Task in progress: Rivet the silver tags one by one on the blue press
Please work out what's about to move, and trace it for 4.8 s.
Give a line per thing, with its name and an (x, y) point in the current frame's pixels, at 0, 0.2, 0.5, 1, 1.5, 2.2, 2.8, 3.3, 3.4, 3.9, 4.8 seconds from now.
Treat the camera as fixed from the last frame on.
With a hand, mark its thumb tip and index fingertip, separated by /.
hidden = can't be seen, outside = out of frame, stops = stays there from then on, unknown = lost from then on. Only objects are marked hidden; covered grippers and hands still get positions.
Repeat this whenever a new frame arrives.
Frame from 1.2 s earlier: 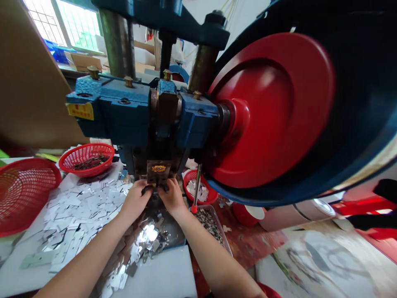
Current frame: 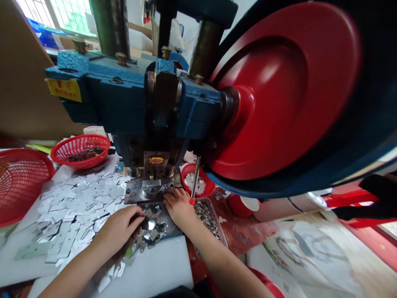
silver metal tag: hidden hidden (139, 212) (146, 183) (152, 181) (153, 182) hidden hidden hidden hidden hidden
silver metal tag: hidden hidden hidden hidden hidden hidden hidden hidden (118, 207) (126, 206) (139, 197)
left hand: (141, 215)/(143, 215) (140, 215)/(145, 212) (138, 213)/(142, 212) (140, 186)/(142, 185) (148, 179)/(148, 178) (149, 179)/(152, 177) (136, 177)/(138, 173) (113, 207)/(115, 203) (120, 209)/(120, 205) (122, 209)/(125, 201) (136, 197)/(136, 192)
right hand: (166, 198)/(162, 198) (166, 198)/(163, 199) (161, 188)/(157, 189) (154, 180)/(152, 178) (163, 187)/(152, 182) (157, 187)/(151, 185) (192, 189)/(179, 184) (166, 181)/(165, 178) (158, 179)/(159, 178) (178, 201)/(175, 197) (154, 181)/(152, 181)

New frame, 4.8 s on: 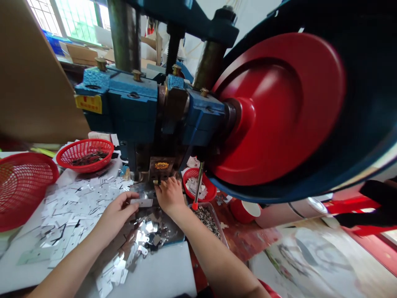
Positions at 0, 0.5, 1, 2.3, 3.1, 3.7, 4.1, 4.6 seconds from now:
silver metal tag: (143, 202) (155, 186) (153, 188) (153, 188) hidden hidden hidden hidden
silver metal tag: hidden hidden hidden (140, 203) (154, 187) hidden hidden hidden
left hand: (140, 201)/(139, 196) (151, 184)/(154, 181) (149, 209)/(150, 208) (140, 202)/(141, 199) (149, 184)/(149, 183) (128, 194)/(127, 192) (120, 243)/(119, 236) (131, 230)/(131, 230)
right hand: (157, 185)/(155, 185) (161, 184)/(158, 180) (175, 194)/(171, 192) (156, 186)/(155, 182) (162, 192)/(154, 187) (198, 199)/(186, 195) (169, 187)/(168, 183) (179, 202)/(176, 199)

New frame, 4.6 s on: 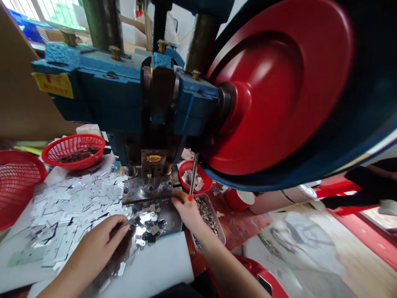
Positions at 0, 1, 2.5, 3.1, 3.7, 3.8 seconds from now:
silver metal tag: (130, 223) (134, 218) (145, 199) (150, 179) stops
left hand: (127, 225)/(127, 225) (133, 215)/(134, 209) (135, 200)/(138, 198) (146, 178)/(149, 175) (152, 208)/(154, 204) (152, 210)/(154, 207)
right hand: (175, 195)/(173, 192) (161, 192)/(159, 193) (156, 189)/(153, 190) (157, 177)/(155, 173) (174, 192)/(169, 190) (174, 193)/(169, 191)

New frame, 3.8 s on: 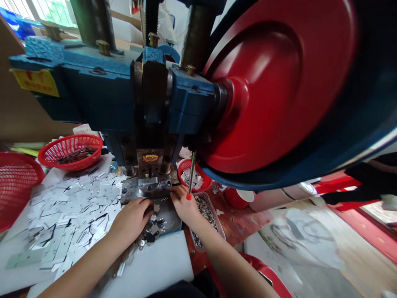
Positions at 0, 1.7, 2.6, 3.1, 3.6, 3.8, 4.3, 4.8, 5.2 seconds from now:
left hand: (151, 209)/(154, 207) (140, 179)/(141, 178) (145, 179)/(148, 176) (145, 178)/(150, 174) (146, 178)/(151, 175) (146, 179)/(151, 175) (146, 179)/(151, 174) (147, 179)/(151, 175) (130, 184)/(131, 178)
right hand: (173, 192)/(168, 190) (153, 177)/(149, 176) (153, 186)/(151, 185) (156, 182)/(149, 181) (155, 185)/(149, 184) (157, 183)/(149, 181) (157, 184)/(149, 182) (156, 183)/(148, 182) (193, 189)/(180, 190)

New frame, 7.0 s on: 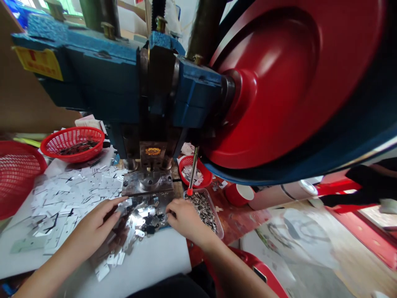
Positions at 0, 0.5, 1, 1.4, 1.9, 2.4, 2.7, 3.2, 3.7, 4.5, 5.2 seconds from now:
silver metal tag: (125, 204) (120, 213) (147, 184) (150, 173) (149, 175) (149, 175) (149, 175) (149, 175) hidden hidden hidden
silver metal tag: hidden hidden hidden hidden hidden hidden hidden (143, 204) (139, 189) (149, 175) (148, 175)
left hand: (120, 210)/(124, 199) (117, 210)/(118, 211) (133, 189)/(145, 188) (134, 184)/(149, 174) (145, 205)/(150, 203) (145, 205)/(144, 207) (141, 202)/(146, 196) (141, 204)/(146, 203) (134, 194)/(141, 188) (145, 171)/(147, 172) (145, 172)/(147, 169)
right hand: (171, 214)/(167, 216) (154, 176)/(149, 175) (153, 181)/(148, 180) (154, 173)/(152, 166) (169, 182)/(165, 181) (173, 187)/(169, 183) (173, 189)/(170, 184) (162, 179)/(158, 180) (151, 172)/(150, 171) (160, 179)/(150, 174) (154, 179)/(151, 178)

